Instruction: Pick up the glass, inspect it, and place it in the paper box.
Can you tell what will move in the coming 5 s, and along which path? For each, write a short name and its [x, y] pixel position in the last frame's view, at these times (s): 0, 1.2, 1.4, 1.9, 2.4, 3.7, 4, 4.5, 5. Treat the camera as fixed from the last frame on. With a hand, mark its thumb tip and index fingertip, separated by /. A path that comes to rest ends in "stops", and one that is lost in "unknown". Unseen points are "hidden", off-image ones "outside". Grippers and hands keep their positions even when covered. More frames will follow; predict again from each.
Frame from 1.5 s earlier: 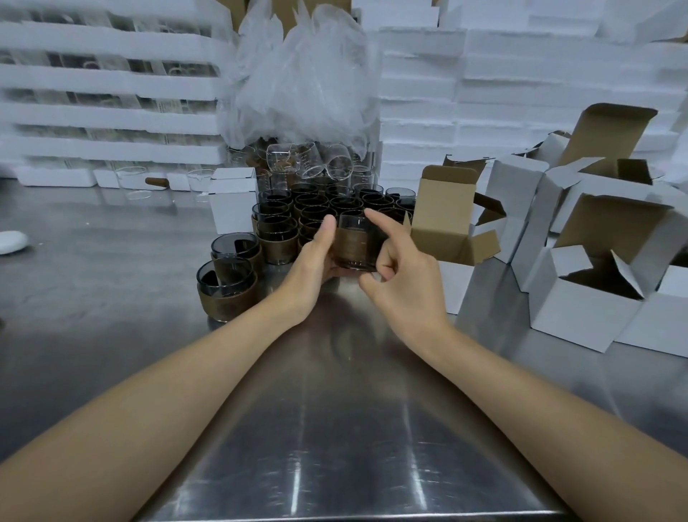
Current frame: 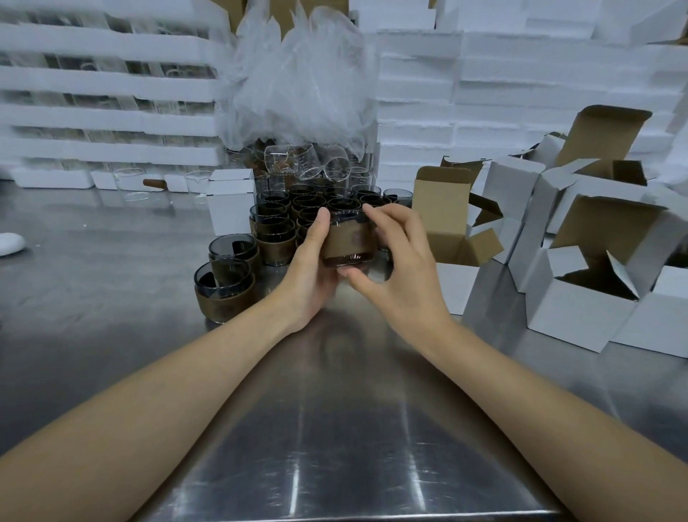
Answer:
smoked glass cup with brown band: [348, 237] [355, 232] [353, 234] [351, 218] [427, 174] [437, 253] [420, 250] hidden hidden
small white paper box: [451, 260] [451, 260] [451, 260] [451, 260] [451, 260] [435, 266] [421, 265] [386, 271] [378, 273]
left hand: [327, 211]/[367, 223] [314, 206]/[384, 253] [317, 205]/[385, 247] [335, 204]/[366, 221] [359, 219]/[384, 237] [364, 242]/[376, 227] [366, 241]/[382, 227] [366, 248]/[365, 239] [354, 239]/[359, 226]
right hand: [344, 266]/[365, 208] [370, 231]/[385, 234] [366, 234]/[382, 237] [372, 233]/[379, 187] [449, 173]/[454, 164] [457, 223]/[441, 202] [447, 230]/[440, 192] [400, 242]/[401, 202] [396, 229]/[378, 232]

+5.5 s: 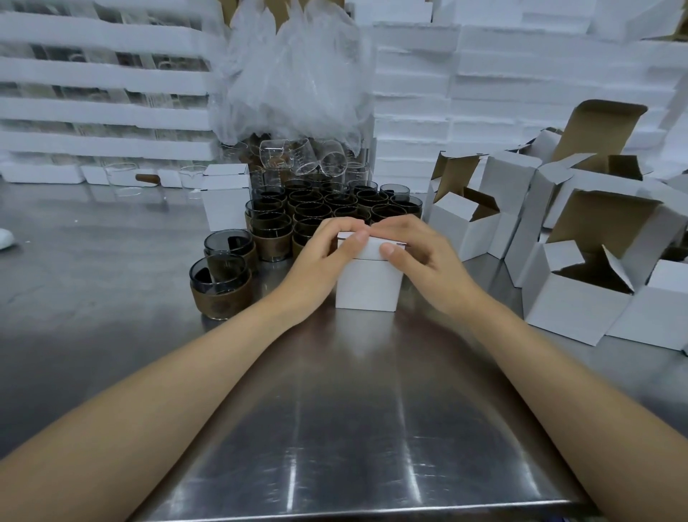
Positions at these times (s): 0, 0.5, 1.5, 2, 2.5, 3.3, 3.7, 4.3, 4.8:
small white paper box: [369, 271] [372, 273] [255, 127] [202, 216] [227, 216] stops
small white paper box: [466, 224] [466, 224] [466, 224] [466, 224] [466, 224] [460, 222] [453, 216] [464, 208] [370, 264]
left hand: [366, 229]/[374, 228] [372, 239]/[379, 232] [267, 140]/[174, 85] [204, 219]/[181, 188] [230, 233]/[214, 207] [391, 264]/[389, 284] [389, 259]/[390, 279] [375, 245]/[374, 224] [376, 237]/[355, 210]
right hand: [380, 243]/[363, 232] [384, 244]/[364, 231] [400, 240]/[376, 233] [388, 247]/[365, 245] [384, 255]/[361, 257] [440, 242]/[433, 222] [435, 247]/[428, 222] [445, 207]/[446, 174] [368, 257]/[359, 220]

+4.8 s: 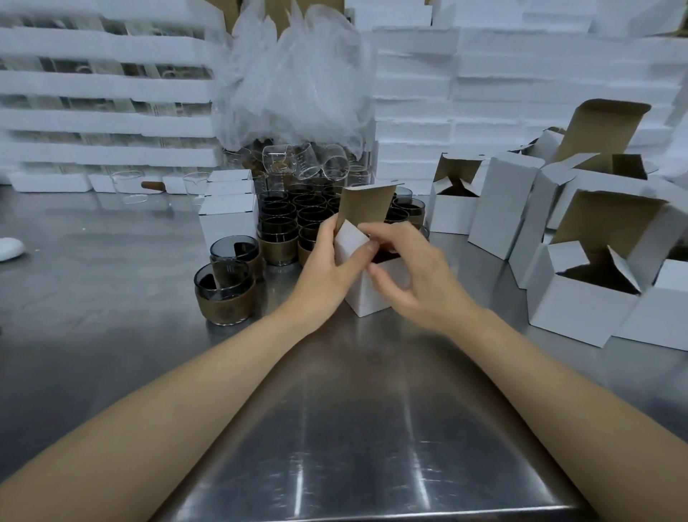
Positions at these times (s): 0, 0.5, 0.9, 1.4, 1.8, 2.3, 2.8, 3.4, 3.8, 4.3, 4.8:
small white paper box: [372, 269] [377, 260] [383, 263] [389, 270] [389, 266] [383, 254] [386, 266] stops
smoked glass cup with brown band: [414, 237] [419, 239] [423, 240] [426, 241] [448, 220] [420, 193] [386, 233] [364, 236] [370, 234] [373, 223] [379, 228]
left hand: [378, 241]/[357, 214] [341, 242]/[345, 209] [394, 283]/[342, 214] [387, 291]/[358, 214] [385, 289]/[344, 208] [377, 266]/[356, 211] [383, 253]/[354, 198] [362, 259]/[347, 206] [377, 260]/[355, 208] [376, 250]/[348, 194] [380, 254]/[342, 182]
right hand: [370, 261]/[361, 225] [407, 232]/[396, 231] [413, 229]/[401, 224] [431, 261]/[411, 240] [445, 210]/[461, 216] [415, 199]/[439, 159] [377, 250]/[393, 202] [357, 267]/[382, 186] [365, 265]/[383, 195] [385, 245]/[398, 180] [382, 257]/[390, 214]

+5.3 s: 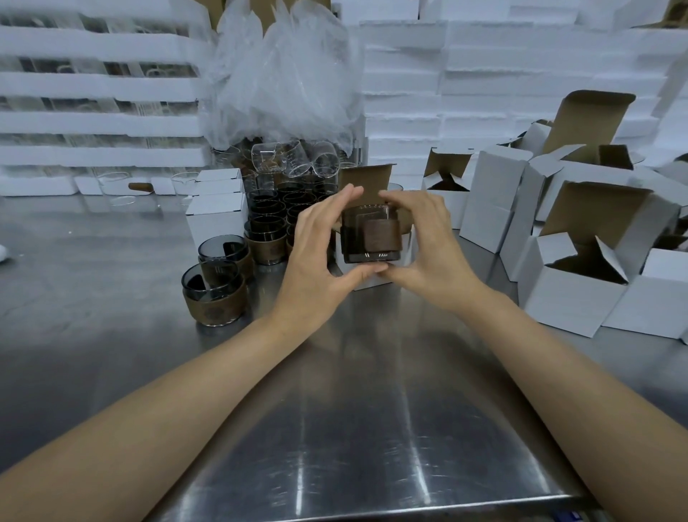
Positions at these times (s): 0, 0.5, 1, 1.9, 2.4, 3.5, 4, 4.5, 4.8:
smoked glass cup with brown band: [371, 232] [375, 228] [371, 224] [373, 215] [367, 216] [379, 217] [385, 221] [380, 233] [382, 238]
left hand: [381, 260]/[346, 179] [380, 255]/[349, 190] [362, 246]/[355, 198] [375, 245]/[339, 176] [366, 241]/[334, 184] [364, 250]/[355, 240] [352, 244]/[361, 239] [346, 245]/[357, 238] [349, 241]/[344, 209]
right hand: [369, 260]/[381, 198] [379, 258]/[378, 196] [372, 247]/[379, 188] [376, 234]/[391, 181] [395, 192]/[372, 225] [392, 227]/[396, 192] [385, 227]/[397, 193] [392, 237]/[392, 232] [428, 204]/[419, 187]

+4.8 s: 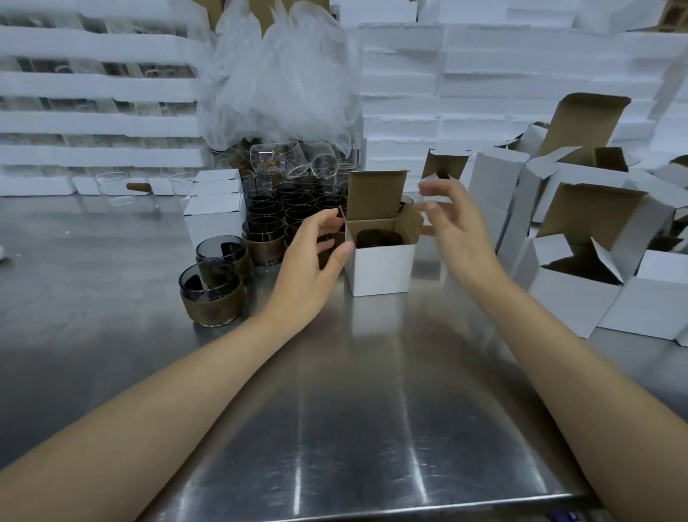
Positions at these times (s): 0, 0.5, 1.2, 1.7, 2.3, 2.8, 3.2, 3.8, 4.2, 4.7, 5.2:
small white paper box: [380, 256] [378, 260] [371, 261] [374, 247] [137, 179] [200, 244] [210, 239] stops
small white paper box: [443, 183] [443, 183] [443, 183] [443, 183] [443, 183] [443, 183] [443, 183] [440, 193] [438, 192] [436, 200] [444, 192]
left hand: [347, 242]/[341, 210] [360, 254]/[360, 234] [355, 252]/[354, 237] [374, 269]/[344, 206] [165, 183]/[62, 120] [180, 277]/[187, 231] [193, 205]/[206, 155] [353, 274]/[378, 268] [353, 273]/[375, 272] [351, 275]/[374, 274] [354, 273]/[375, 251]
right hand: [425, 205]/[416, 188] [413, 220]/[391, 213] [382, 239]/[368, 230] [372, 254]/[376, 230] [375, 244]/[362, 219] [370, 258]/[355, 238] [399, 242]/[383, 234] [429, 232]/[435, 188] [438, 214]/[428, 191] [426, 221]/[426, 218] [432, 208]/[434, 182]

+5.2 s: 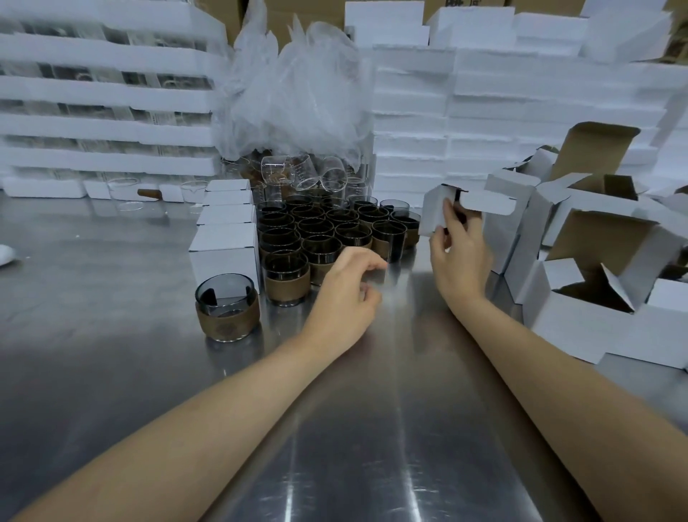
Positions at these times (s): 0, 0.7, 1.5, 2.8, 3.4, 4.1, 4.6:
small white paper box: [457, 213] [400, 279] [404, 282] [411, 282] [429, 262] [444, 250] [444, 250]
smoked glass cup with brown band: [286, 278] [286, 278] [286, 278] [295, 272] [342, 285] [371, 263] [381, 257]
left hand: [365, 289]/[387, 268] [403, 305]/[372, 222] [396, 299]/[370, 308] [347, 269]/[332, 260] [362, 290]/[326, 259] [364, 264]/[362, 244] [353, 259]/[371, 253]
right hand: [442, 227]/[445, 201] [410, 241]/[403, 236] [417, 232]/[424, 270] [456, 215]/[477, 211] [419, 254]/[413, 246] [369, 292]/[379, 237] [374, 282]/[390, 220]

